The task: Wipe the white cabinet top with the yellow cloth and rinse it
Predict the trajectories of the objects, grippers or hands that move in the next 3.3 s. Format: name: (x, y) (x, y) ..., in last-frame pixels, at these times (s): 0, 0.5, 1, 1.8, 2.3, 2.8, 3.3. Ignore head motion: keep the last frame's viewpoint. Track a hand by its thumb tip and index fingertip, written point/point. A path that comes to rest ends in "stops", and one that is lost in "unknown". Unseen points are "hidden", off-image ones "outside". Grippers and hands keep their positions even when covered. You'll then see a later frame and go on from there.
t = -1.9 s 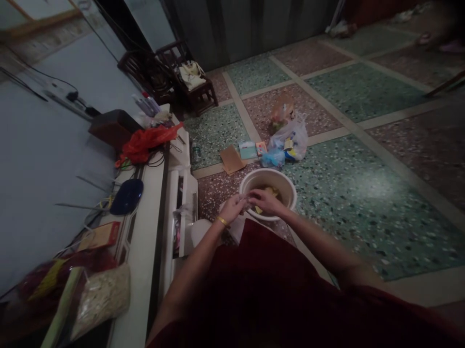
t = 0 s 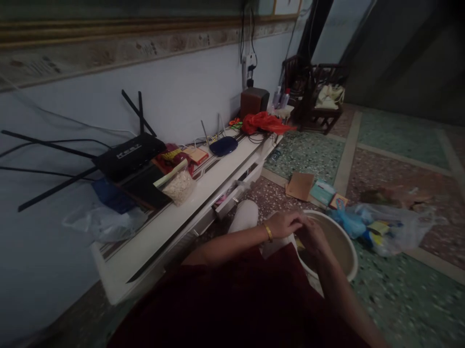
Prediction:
clear plastic wrapper: hidden hidden (325, 228) (332, 253) (372, 257) hidden hidden
left hand: (301, 226)/(302, 225) (304, 235)/(305, 235) (321, 229)/(322, 230) (349, 244)/(353, 247) (380, 249)/(372, 248) unknown
right hand: (297, 218)/(298, 219) (301, 222)/(304, 225) (330, 224)/(332, 225) (339, 246)/(333, 244) (377, 255)/(376, 250) unknown

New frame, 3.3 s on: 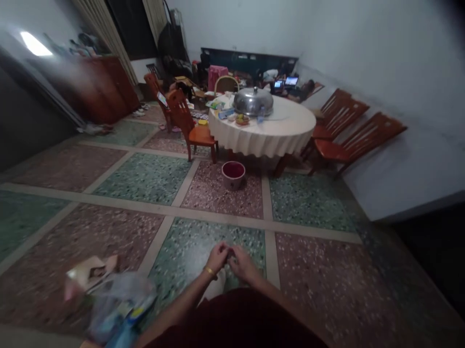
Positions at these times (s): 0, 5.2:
left hand: (230, 249)/(227, 250) outside
right hand: (229, 258)/(225, 252) outside

